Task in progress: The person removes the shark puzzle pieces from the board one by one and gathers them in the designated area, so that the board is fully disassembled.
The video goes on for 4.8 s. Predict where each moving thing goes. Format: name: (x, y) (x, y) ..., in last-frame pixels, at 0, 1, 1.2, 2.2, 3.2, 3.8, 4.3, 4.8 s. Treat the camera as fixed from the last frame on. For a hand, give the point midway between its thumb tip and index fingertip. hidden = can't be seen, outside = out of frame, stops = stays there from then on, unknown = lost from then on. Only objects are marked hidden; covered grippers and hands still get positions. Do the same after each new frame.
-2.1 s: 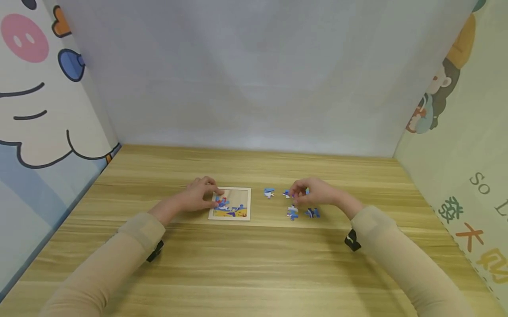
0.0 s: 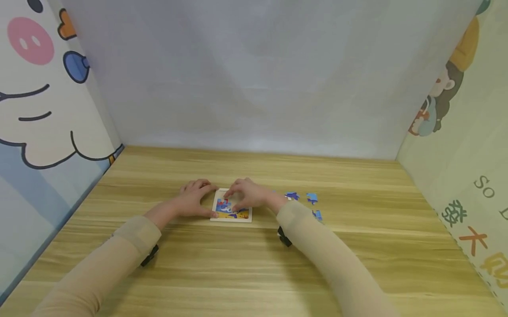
blue and red puzzle piece: (223, 204) (223, 203) (223, 202) (235, 188) (272, 205) (273, 212) stops
right hand: (228, 202) (226, 198) (226, 198) (238, 186) (271, 200) (272, 207) (270, 207) (261, 202)

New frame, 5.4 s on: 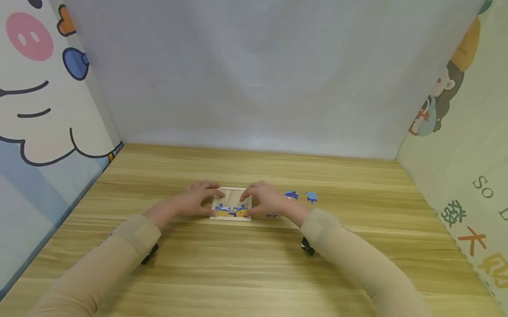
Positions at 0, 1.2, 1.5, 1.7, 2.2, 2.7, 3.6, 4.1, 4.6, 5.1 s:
yellow and blue corner puzzle piece with red spots: (243, 212) (242, 211) (243, 210) (243, 210) (246, 204) (269, 199) (319, 217) (319, 231) stops
right hand: (241, 205) (241, 207) (241, 206) (241, 206) (246, 198) (267, 192) (313, 210) (313, 223) (313, 225) (305, 214)

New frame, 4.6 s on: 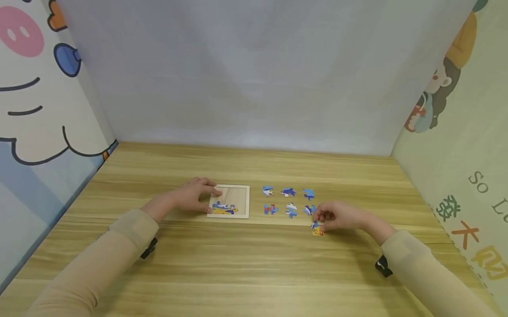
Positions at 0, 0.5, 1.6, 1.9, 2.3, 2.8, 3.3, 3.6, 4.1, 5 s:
blue, white and yellow edge puzzle piece: (229, 210) (229, 210) (229, 210) (229, 210) (229, 210) (230, 210) (230, 209) (230, 208) (236, 202) (268, 199)
right hand: (310, 222) (303, 211) (246, 191) (235, 196) (231, 204) (230, 206) (229, 204) (230, 202) (236, 196) (267, 194)

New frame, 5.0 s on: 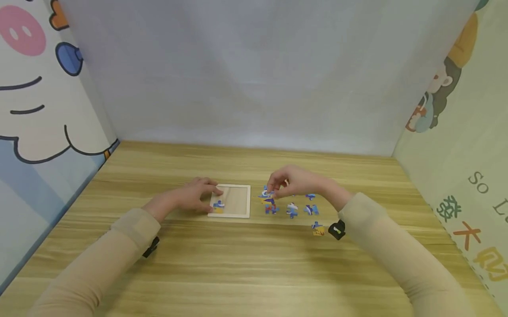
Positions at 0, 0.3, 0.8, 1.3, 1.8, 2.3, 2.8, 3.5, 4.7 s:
blue, white and yellow edge puzzle piece: (268, 198) (282, 204) (293, 220) (295, 229) stops
right hand: (267, 193) (281, 200) (292, 214) (293, 222) (292, 222) (285, 202) (260, 191) (228, 200) (221, 200)

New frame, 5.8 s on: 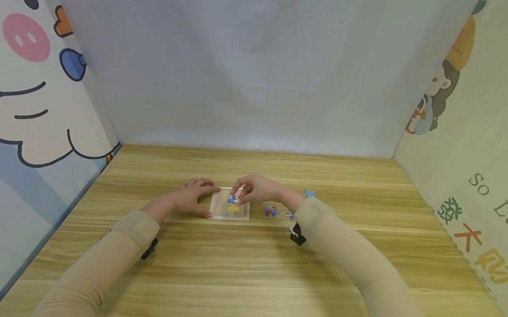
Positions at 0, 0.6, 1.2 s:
blue, white and yellow corner puzzle piece: (233, 203) (257, 210) (272, 229)
right hand: (233, 197) (255, 203) (269, 219)

